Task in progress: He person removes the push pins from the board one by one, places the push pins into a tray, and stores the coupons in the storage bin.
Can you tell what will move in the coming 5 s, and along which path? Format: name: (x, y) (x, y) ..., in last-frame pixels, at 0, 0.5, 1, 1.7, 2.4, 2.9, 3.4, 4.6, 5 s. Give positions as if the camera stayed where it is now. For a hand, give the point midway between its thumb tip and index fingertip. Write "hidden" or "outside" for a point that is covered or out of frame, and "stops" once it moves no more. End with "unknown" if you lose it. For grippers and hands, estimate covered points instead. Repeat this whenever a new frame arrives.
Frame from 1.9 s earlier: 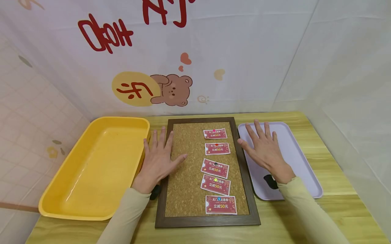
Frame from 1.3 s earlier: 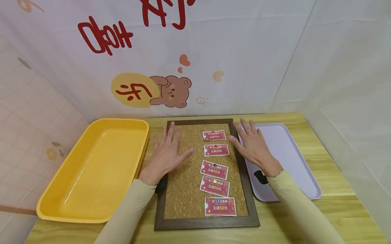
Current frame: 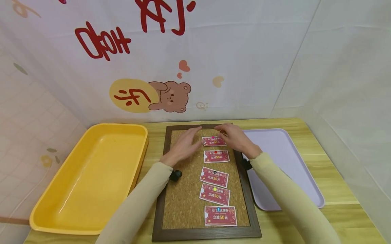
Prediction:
red paper coupon: (214, 141) (214, 141) (214, 141) (214, 142) (214, 142) (214, 142) (214, 142) (207, 138) (200, 134)
pink push pin: (213, 138) (213, 138) (214, 138) (214, 138) (213, 138) (213, 138) (213, 138) (221, 129) (226, 129)
left hand: (202, 134) (202, 134) (204, 138) (206, 140) (205, 142) (206, 141) (205, 142) (199, 134) (191, 130)
right hand: (216, 132) (214, 133) (215, 137) (214, 137) (214, 138) (214, 138) (213, 139) (222, 130) (227, 128)

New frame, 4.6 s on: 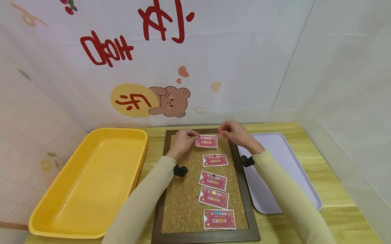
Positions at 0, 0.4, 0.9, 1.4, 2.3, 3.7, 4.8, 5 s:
red paper coupon: (206, 141) (200, 137) (197, 137) (186, 135) (151, 135) (124, 153) (126, 156) (126, 156)
pink push pin: (219, 132) (225, 131) (236, 130) (245, 130) (256, 132) (252, 146) (250, 148) (249, 147)
left hand: (198, 137) (190, 133) (187, 131) (174, 129) (138, 131) (112, 148) (114, 153) (114, 153)
right hand: (220, 133) (225, 131) (237, 129) (247, 130) (258, 132) (255, 147) stops

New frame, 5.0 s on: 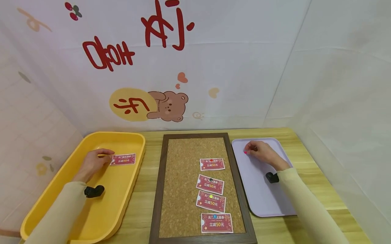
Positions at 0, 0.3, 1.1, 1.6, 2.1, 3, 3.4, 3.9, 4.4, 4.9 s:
left hand: (111, 156) (114, 150) (145, 147) (173, 152) (192, 155) (204, 155) (204, 158) (205, 163) stops
right hand: (249, 153) (249, 150) (236, 149) (225, 152) (218, 154) (214, 156) (212, 159) stops

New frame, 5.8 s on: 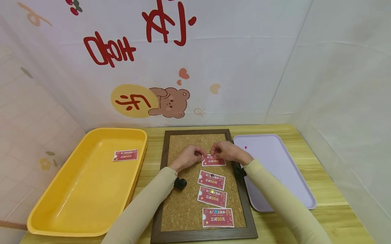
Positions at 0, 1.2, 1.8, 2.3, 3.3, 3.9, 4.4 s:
red paper coupon: (214, 160) (214, 160) (214, 160) (216, 160) (207, 156) (189, 152) (174, 153)
red push pin: (213, 155) (214, 155) (215, 154) (218, 149) (232, 145) (244, 146) (250, 145)
left hand: (205, 158) (205, 158) (205, 157) (207, 155) (197, 150) (177, 146) (162, 147)
right hand: (213, 157) (215, 157) (217, 155) (220, 150) (233, 147) (245, 148) (253, 146)

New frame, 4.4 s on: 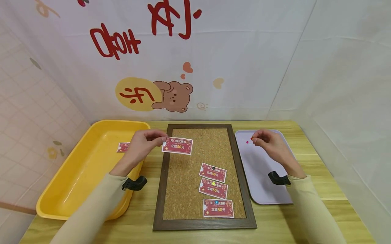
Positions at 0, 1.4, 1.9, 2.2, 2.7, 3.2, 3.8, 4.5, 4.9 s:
red paper coupon: (177, 146) (142, 150) (134, 150) (129, 151) (123, 156) (125, 159) (126, 161) stops
red push pin: (252, 140) (255, 142) (255, 142) (254, 141) (256, 146) (256, 151) stops
left hand: (165, 139) (129, 142) (119, 143) (116, 144) (110, 148) (113, 154) (114, 156) (111, 141) (120, 137)
right hand: (254, 141) (257, 143) (258, 143) (257, 142) (259, 147) (259, 151) (259, 154) (260, 152) (253, 150)

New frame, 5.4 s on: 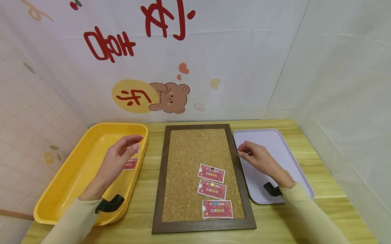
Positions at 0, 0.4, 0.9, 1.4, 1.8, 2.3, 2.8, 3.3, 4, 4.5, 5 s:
left hand: (138, 142) (158, 147) (183, 155) (195, 160) (198, 162) (201, 167) stops
right hand: (239, 154) (230, 159) (221, 164) (215, 167) (212, 169) stops

